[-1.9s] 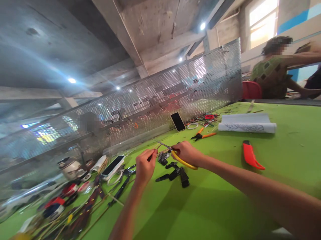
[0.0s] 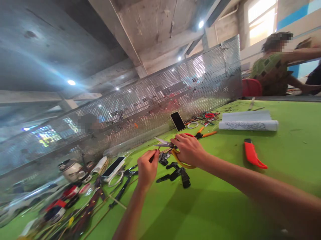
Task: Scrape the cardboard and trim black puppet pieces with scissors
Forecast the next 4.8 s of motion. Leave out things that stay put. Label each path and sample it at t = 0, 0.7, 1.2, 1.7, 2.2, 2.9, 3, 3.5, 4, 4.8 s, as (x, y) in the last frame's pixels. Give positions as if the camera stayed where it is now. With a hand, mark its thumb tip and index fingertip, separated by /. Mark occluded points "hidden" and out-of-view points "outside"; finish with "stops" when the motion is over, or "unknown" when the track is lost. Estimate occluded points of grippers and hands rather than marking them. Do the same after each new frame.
right hand: (173, 148)/(173, 144) (174, 151)/(177, 156) (168, 154)/(171, 149) (169, 153)/(171, 144) (170, 150)/(170, 144) (177, 149)/(172, 145) (177, 151)/(174, 149) (176, 155)/(175, 157) (173, 150)/(176, 155) (169, 155)/(171, 144)

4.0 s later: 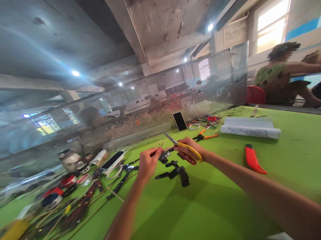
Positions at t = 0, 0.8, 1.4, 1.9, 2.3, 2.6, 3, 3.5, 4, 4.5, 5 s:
scissors with yellow and red handles: (181, 145) (176, 148) (176, 148) (176, 146) (177, 146) (187, 140) (185, 137) (229, 109) (188, 127) (175, 143) (185, 133)
thin wooden stick: (158, 149) (157, 150) (158, 151) (159, 151) (158, 151) (158, 151) (153, 146) (157, 150) (156, 144) (152, 158) (146, 157)
left hand: (162, 148)/(164, 150) (163, 149)/(164, 151) (164, 149)/(164, 150) (164, 148)/(166, 152) (163, 148)/(165, 152) (163, 147)/(165, 151) (157, 146)/(159, 138) (162, 149)/(163, 145) (165, 147)/(164, 143) (162, 145)/(160, 145) (149, 140)/(150, 148)
right hand: (175, 148)/(178, 154) (171, 153)/(173, 143) (169, 155)/(172, 148) (178, 149)/(175, 145) (178, 148)/(174, 142) (181, 141)/(181, 143) (176, 135)/(172, 140) (211, 106)/(216, 89) (188, 132)/(182, 122) (176, 144)/(169, 139) (181, 137)/(181, 129)

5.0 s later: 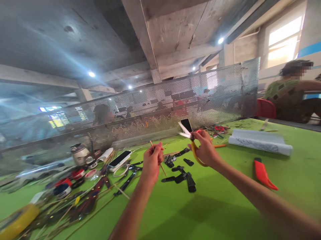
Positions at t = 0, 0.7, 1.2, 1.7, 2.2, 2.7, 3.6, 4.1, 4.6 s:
scissors with yellow and red handles: (195, 140) (195, 146) (188, 158) (188, 158) (187, 157) (187, 159) (190, 159) (189, 154) (189, 158)
thin wooden stick: (158, 159) (172, 172) (168, 172) (169, 174) (168, 174) (168, 175) (163, 172) (163, 169) (165, 164)
left hand: (163, 143)/(162, 150) (178, 160)/(184, 168) (172, 156)/(176, 166) (173, 158)/(176, 168) (173, 157)/(176, 167) (174, 159)/(174, 167) (171, 159)/(175, 169) (170, 156)/(175, 166) (173, 157)/(177, 163)
right hand: (190, 143)/(190, 136) (188, 150)/(185, 138) (183, 170)/(176, 144) (183, 166)/(176, 145) (183, 166)/(176, 145) (182, 167)/(175, 147) (187, 162)/(182, 153) (183, 163)/(179, 145) (184, 165)/(177, 146)

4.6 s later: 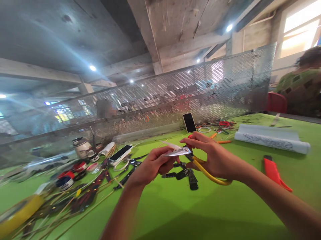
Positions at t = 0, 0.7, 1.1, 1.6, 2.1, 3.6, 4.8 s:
thin wooden stick: (165, 161) (165, 160) (168, 154) (167, 156) (166, 156) (171, 148) hidden
left hand: (174, 154)/(178, 161) (174, 156)/(179, 162) (175, 154)/(181, 158) (175, 156)/(179, 155) (175, 155)/(179, 153) (174, 147)/(176, 150) unknown
right hand: (186, 163)/(179, 142) (188, 160)/(183, 149) (188, 158)/(184, 139) (189, 162)/(182, 140) (188, 162)/(181, 141) (185, 155)/(189, 158) (186, 149)/(187, 151)

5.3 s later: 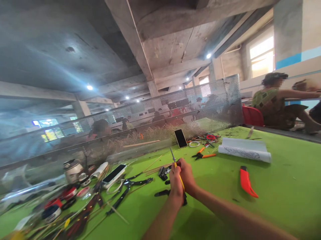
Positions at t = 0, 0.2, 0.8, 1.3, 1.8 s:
right hand: (173, 165)/(176, 169) (175, 165)/(178, 168) (177, 166)/(177, 166) (174, 168)/(173, 164) (172, 174)/(171, 165)

